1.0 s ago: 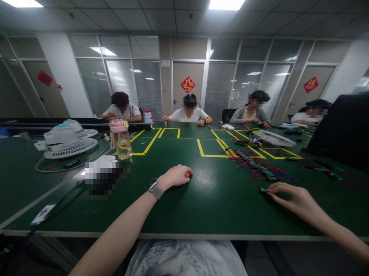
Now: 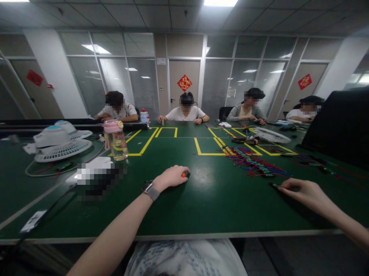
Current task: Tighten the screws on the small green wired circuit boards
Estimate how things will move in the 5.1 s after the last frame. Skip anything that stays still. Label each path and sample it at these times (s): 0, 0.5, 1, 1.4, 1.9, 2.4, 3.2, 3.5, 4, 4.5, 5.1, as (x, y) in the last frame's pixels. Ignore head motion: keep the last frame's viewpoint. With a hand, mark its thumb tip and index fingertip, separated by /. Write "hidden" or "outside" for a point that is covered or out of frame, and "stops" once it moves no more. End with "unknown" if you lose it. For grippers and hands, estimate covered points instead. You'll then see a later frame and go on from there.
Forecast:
orange and black screwdriver: (184, 175) (185, 175) (185, 175) (185, 175) (185, 175) (187, 176) (188, 174) (189, 174) (189, 174) (189, 174) (175, 154)
small green wired circuit board: (274, 186) (276, 183) (272, 178) (270, 176) (268, 174) (265, 173) stops
small green wired circuit board: hidden hidden hidden hidden hidden hidden hidden hidden (217, 143) (211, 145) (189, 181)
left hand: (188, 179)/(190, 174) (188, 179)/(190, 174) (188, 179)/(191, 174) (189, 179)/(191, 174) (189, 179)/(191, 174) (190, 178)/(191, 173) (191, 176)/(192, 174) (191, 176)/(191, 174) (191, 176)/(192, 173) (191, 176)/(191, 174) (184, 148)/(185, 155)
right hand: (278, 188)/(282, 191) (281, 185)/(278, 189) (273, 189)/(270, 182) (272, 191)/(268, 185) (270, 183)/(268, 177) (259, 146)/(258, 145) unknown

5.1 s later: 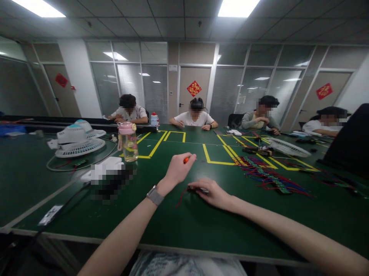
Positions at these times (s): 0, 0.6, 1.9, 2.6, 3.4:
orange and black screwdriver: (186, 160) (194, 175) (198, 177) (197, 177) (205, 178)
small green wired circuit board: (199, 189) (202, 200) stops
left hand: (196, 155)/(197, 163) (196, 152)/(194, 166) (201, 154)/(198, 167) (199, 153)/(197, 166) (211, 162)/(216, 163)
right hand: (198, 191)/(188, 186) (204, 203)/(196, 179) (203, 203)/(197, 181) (204, 204)/(197, 180) (201, 200)/(197, 186)

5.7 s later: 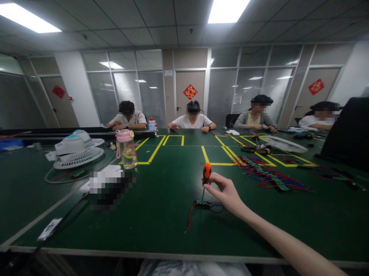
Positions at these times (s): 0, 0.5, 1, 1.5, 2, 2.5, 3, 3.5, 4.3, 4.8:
orange and black screwdriver: (206, 178) (208, 178) (204, 184) (201, 176) (200, 176) stops
right hand: (204, 185)/(206, 188) (206, 185)/(200, 183) (204, 206)/(198, 191) (202, 203)/(198, 202) (201, 201)/(196, 200) (201, 201)/(197, 199) (200, 201)/(196, 200) (201, 202)/(198, 197) (202, 202)/(204, 199) (202, 202)/(203, 200)

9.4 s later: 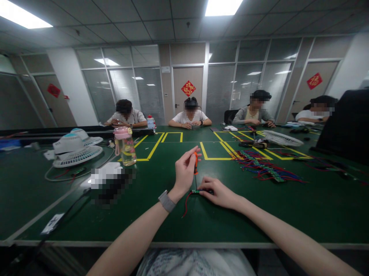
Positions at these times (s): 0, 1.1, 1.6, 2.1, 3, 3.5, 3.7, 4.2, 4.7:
right hand: (201, 193)/(196, 193) (205, 193)/(197, 192) (208, 194)/(197, 192) (208, 193)/(196, 191) (205, 189)/(197, 191) (206, 192)/(197, 192) (206, 193)/(196, 192) (201, 193)/(197, 192) (201, 193)/(197, 192)

